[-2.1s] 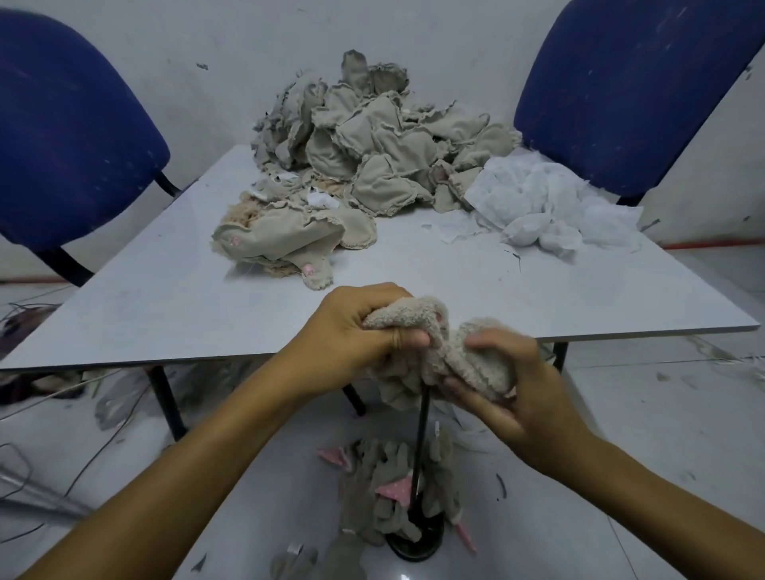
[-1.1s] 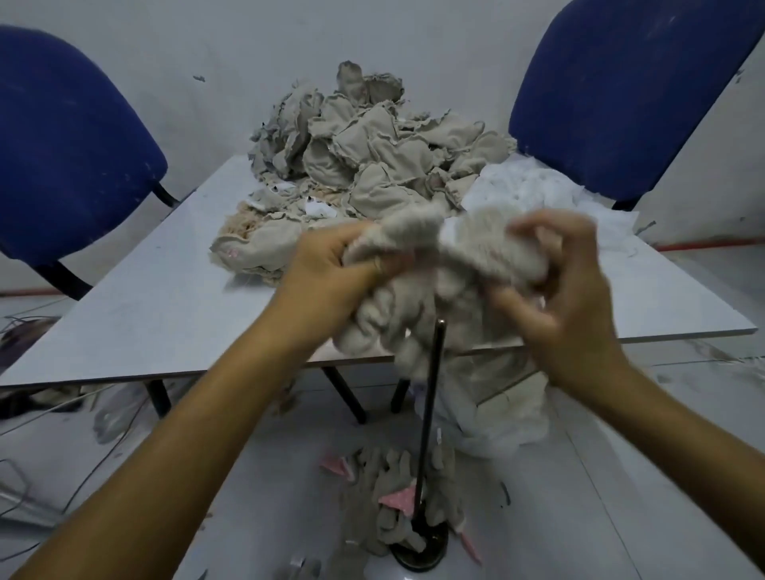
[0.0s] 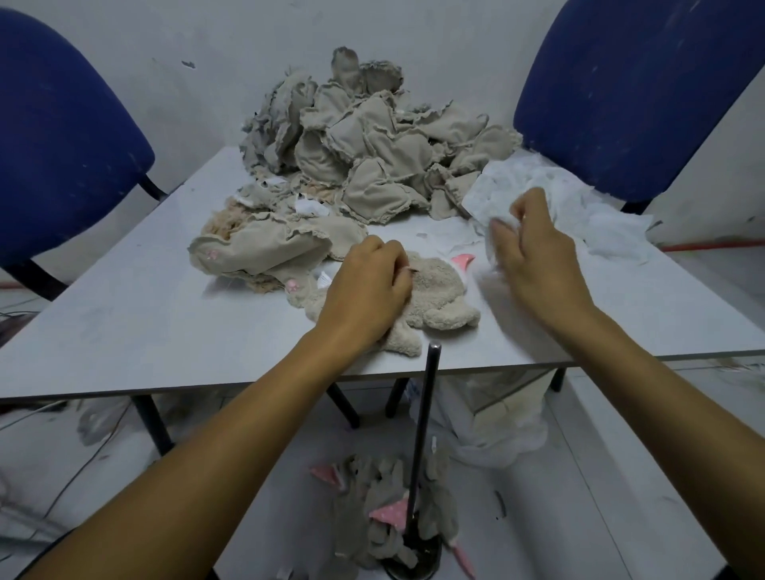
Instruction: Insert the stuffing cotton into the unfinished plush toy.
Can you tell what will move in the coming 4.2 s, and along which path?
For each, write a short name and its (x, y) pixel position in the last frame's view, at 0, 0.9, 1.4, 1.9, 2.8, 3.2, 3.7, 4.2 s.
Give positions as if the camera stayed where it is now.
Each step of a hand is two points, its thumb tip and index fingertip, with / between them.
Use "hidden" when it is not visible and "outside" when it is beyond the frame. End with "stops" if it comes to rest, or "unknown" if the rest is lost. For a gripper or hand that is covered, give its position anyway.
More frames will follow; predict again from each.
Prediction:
grey plush toy with pink hat: (412, 299) (410, 330) (416, 328) stops
wad of white stuffing cotton: (502, 227) (434, 300) (430, 303) (426, 307) (427, 307) (415, 301) hidden hidden
left hand: (407, 264)/(403, 269) (403, 289)/(411, 279) (412, 286)/(421, 278) (406, 286)/(414, 277) (409, 284)/(415, 277) (403, 285)/(413, 283) stops
right hand: (495, 218)/(509, 223) (420, 291)/(426, 296) (423, 300)/(420, 291) (433, 311)/(410, 303) (438, 296)/(421, 282) (425, 309)/(410, 292) (439, 315)/(414, 294) (455, 316)/(417, 282)

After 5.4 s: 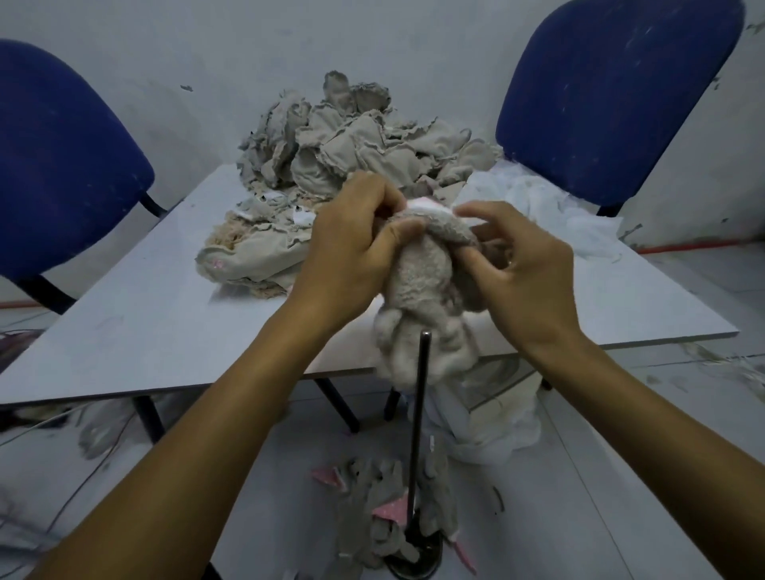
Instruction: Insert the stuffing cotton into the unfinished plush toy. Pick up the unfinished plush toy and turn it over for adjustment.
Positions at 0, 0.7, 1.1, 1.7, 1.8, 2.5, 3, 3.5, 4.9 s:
grey plush toy with pink hat: (424, 287) (421, 283) (394, 513) stops
grey plush toy with pink hat: (257, 259) (257, 259) (260, 258) (356, 268) (352, 270) (431, 264) (469, 294) (467, 271) (425, 327)
left hand: (413, 216)/(394, 217) (391, 189)/(383, 206) (326, 291)/(326, 281) (338, 268)/(348, 252) (340, 284)/(326, 254) (377, 257)/(385, 258) (413, 321)/(426, 262) (426, 303)/(442, 254) (413, 296)/(411, 273)
right hand: (459, 235)/(461, 193) (464, 207)/(465, 162) (425, 293)/(414, 297) (384, 307)/(394, 243) (387, 320)/(386, 264) (465, 261)/(452, 256) (488, 243)/(451, 251) (486, 243)/(452, 230) (430, 307)/(423, 287)

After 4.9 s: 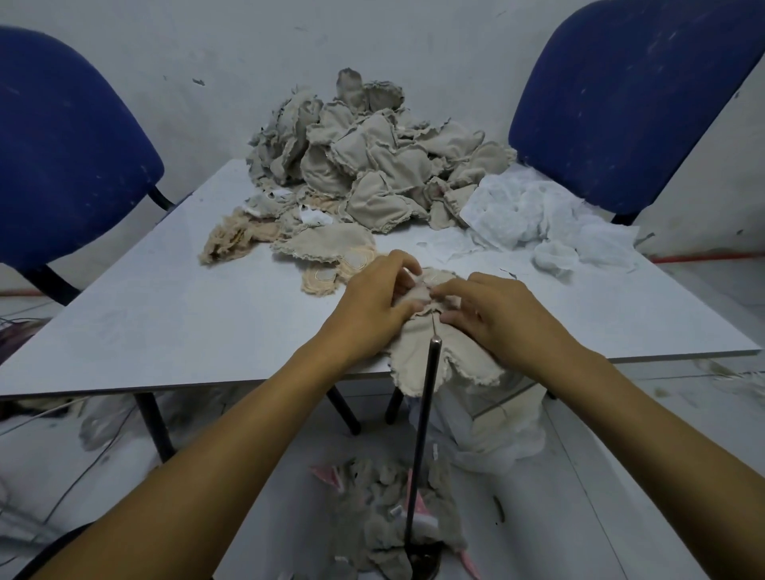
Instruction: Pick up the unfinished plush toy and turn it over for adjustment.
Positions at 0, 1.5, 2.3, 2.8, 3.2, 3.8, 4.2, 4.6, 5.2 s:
grey plush toy with pink hat: (433, 332) (426, 333) (430, 343) (431, 382) (441, 315) (437, 291) (410, 324) (443, 338) (439, 322)
left hand: (421, 300)/(420, 277) (413, 312)/(399, 319) (409, 358)/(397, 366) (411, 404)/(395, 403) (414, 330)/(409, 324) (417, 333)/(420, 301) (401, 312)/(388, 308) (438, 328)/(438, 336) (436, 332)/(431, 329)
right hand: (438, 312)/(431, 291) (428, 357)/(445, 344) (449, 363)/(458, 370) (432, 430)/(433, 397) (450, 344)/(464, 324) (444, 296)/(477, 308) (408, 323)/(433, 336) (445, 314)/(463, 330) (455, 308)/(469, 324)

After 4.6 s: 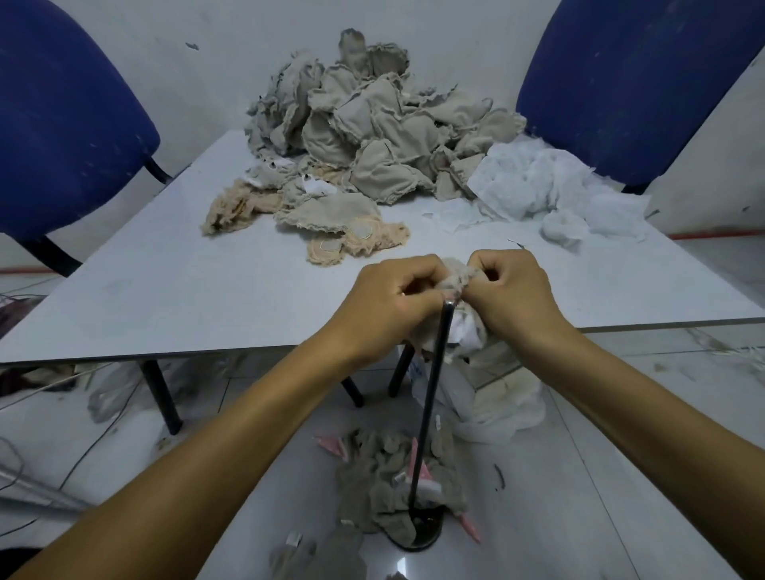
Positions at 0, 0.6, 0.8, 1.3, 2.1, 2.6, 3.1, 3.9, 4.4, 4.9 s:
grey plush toy with pink hat: (453, 305) (449, 289) (433, 260) (440, 344) (461, 248) (432, 256) (449, 273) (428, 289) (417, 282) (433, 269)
left hand: (449, 294)/(448, 302) (447, 298)/(441, 295) (421, 279)/(414, 268) (416, 360)/(408, 374) (433, 288)/(426, 289) (427, 261)/(415, 263) (476, 311)/(455, 287) (433, 294)/(423, 300) (415, 279)/(415, 271) (437, 313)/(425, 294)
right hand: (454, 282)/(473, 297) (464, 275)/(479, 290) (448, 267)/(466, 275) (449, 371)/(457, 378) (484, 297)/(477, 311) (436, 293)/(446, 281) (457, 263)/(473, 276) (434, 280)/(452, 294) (431, 265)/(425, 284) (441, 286)/(456, 296)

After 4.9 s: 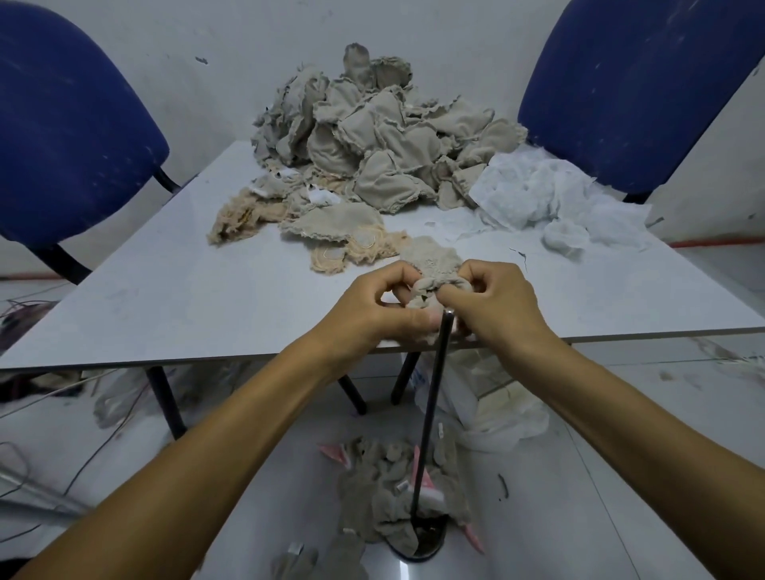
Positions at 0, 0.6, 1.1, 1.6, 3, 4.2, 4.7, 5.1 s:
grey plush toy with pink hat: (434, 277) (429, 272) (423, 273) (432, 263) (417, 280) (409, 306) (422, 315) (435, 302)
left hand: (438, 321)/(427, 302) (422, 291)/(416, 290) (422, 291)/(413, 286) (417, 290)/(413, 294) (418, 304)/(419, 273) (396, 273)/(416, 255) (409, 286)/(418, 277) (434, 252)/(428, 253)
right hand: (442, 294)/(457, 304) (427, 307)/(438, 308) (434, 279)/(440, 299) (427, 296)/(442, 302) (451, 275)/(460, 272) (439, 303)/(428, 299) (410, 309)/(415, 276) (429, 266)/(430, 255)

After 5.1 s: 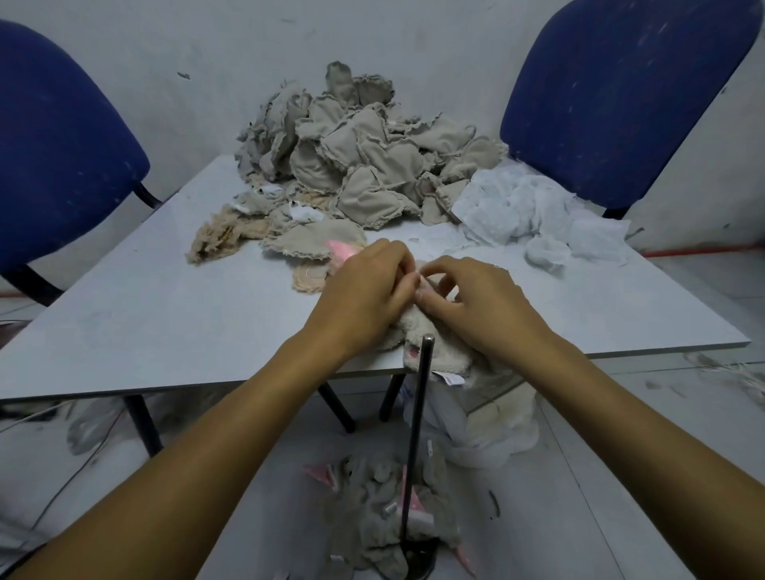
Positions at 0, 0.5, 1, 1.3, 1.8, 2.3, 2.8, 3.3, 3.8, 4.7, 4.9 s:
grey plush toy with pink hat: (418, 323) (417, 325) (414, 331) (416, 295) (414, 346) (427, 354) (438, 360) (438, 390) (430, 398) (431, 394) (425, 382)
left hand: (416, 272)/(410, 273) (403, 294)/(407, 290) (411, 287)/(409, 272) (400, 293)/(388, 288) (385, 358)/(373, 363) (431, 361)/(404, 323) (433, 369)/(433, 315) (436, 407)/(429, 391) (434, 417)/(434, 404) (430, 391)/(411, 374) (403, 357)/(400, 357)
right hand: (411, 286)/(413, 275) (421, 285)/(421, 279) (421, 291)/(429, 283) (442, 289)/(439, 281) (433, 353)/(427, 344) (460, 380)/(466, 355) (443, 356)/(446, 326) (425, 388)/(435, 390) (420, 414)/(430, 427) (422, 386)/(436, 384) (440, 385)/(451, 353)

